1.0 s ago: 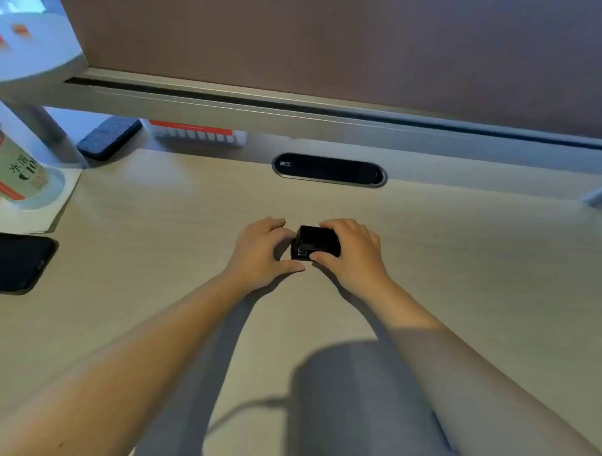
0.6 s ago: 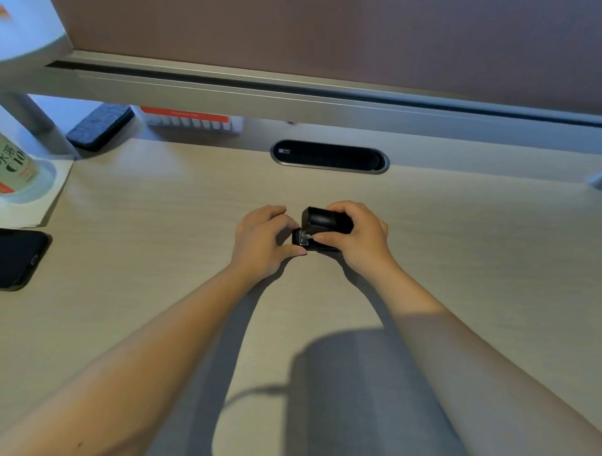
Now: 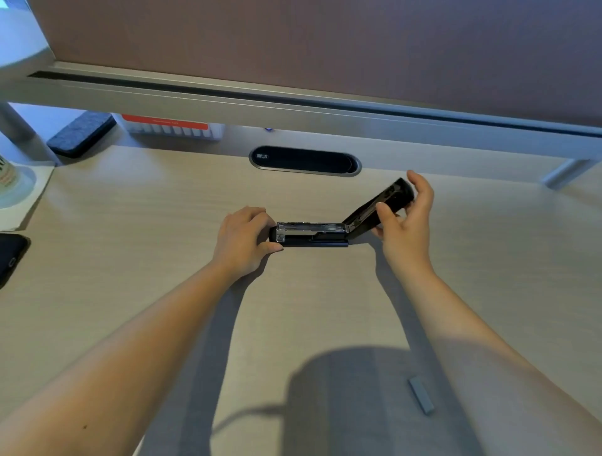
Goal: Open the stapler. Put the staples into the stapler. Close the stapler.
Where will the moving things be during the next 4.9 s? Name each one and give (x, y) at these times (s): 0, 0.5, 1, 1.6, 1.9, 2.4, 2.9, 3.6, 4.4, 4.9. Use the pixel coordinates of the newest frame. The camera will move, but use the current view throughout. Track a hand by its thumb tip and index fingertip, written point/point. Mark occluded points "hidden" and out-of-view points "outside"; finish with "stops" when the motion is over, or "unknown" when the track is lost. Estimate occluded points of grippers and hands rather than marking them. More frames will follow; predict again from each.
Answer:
black stapler: (325, 232) (327, 237) (347, 310) (344, 369) (329, 425) (326, 447) (324, 450) (322, 441) (311, 455) (319, 445)
silver strip of staples: (421, 395) (421, 395) (422, 402) (386, 455) outside outside outside stops
left hand: (280, 244)/(270, 228) (283, 250)/(273, 235) (297, 323)/(286, 303) (295, 383)/(284, 352) (286, 440)/(279, 399) outside/(274, 418) outside/(274, 420) outside/(273, 414) (250, 438)/(247, 401) (267, 433)/(263, 393)
right hand: (378, 204)/(400, 172) (392, 240)/(446, 211) (394, 396)/(421, 389) (394, 428)/(387, 406) (331, 445)/(327, 413) outside/(309, 437) outside/(322, 440) outside/(314, 438) outside/(429, 436) (318, 453)/(315, 426)

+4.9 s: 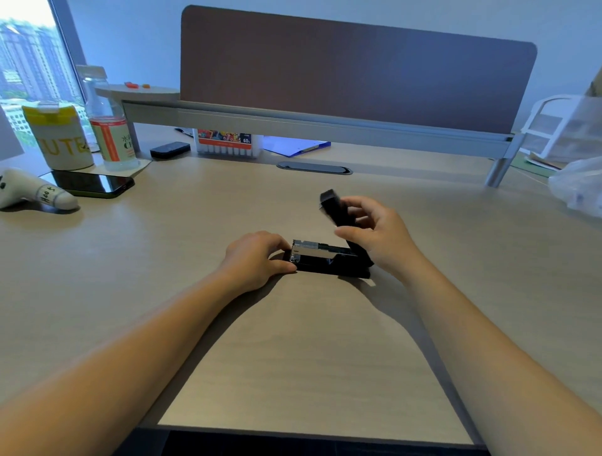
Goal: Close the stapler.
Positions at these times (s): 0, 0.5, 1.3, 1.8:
black stapler: (334, 256) (325, 249) (329, 252) (323, 209)
left hand: (296, 261)/(291, 246) (303, 263)/(292, 207) (297, 261)/(288, 212) (299, 216)/(292, 207)
right hand: (333, 227)/(330, 200) (329, 252)/(329, 220) (352, 271)/(356, 243) (342, 221)/(347, 203)

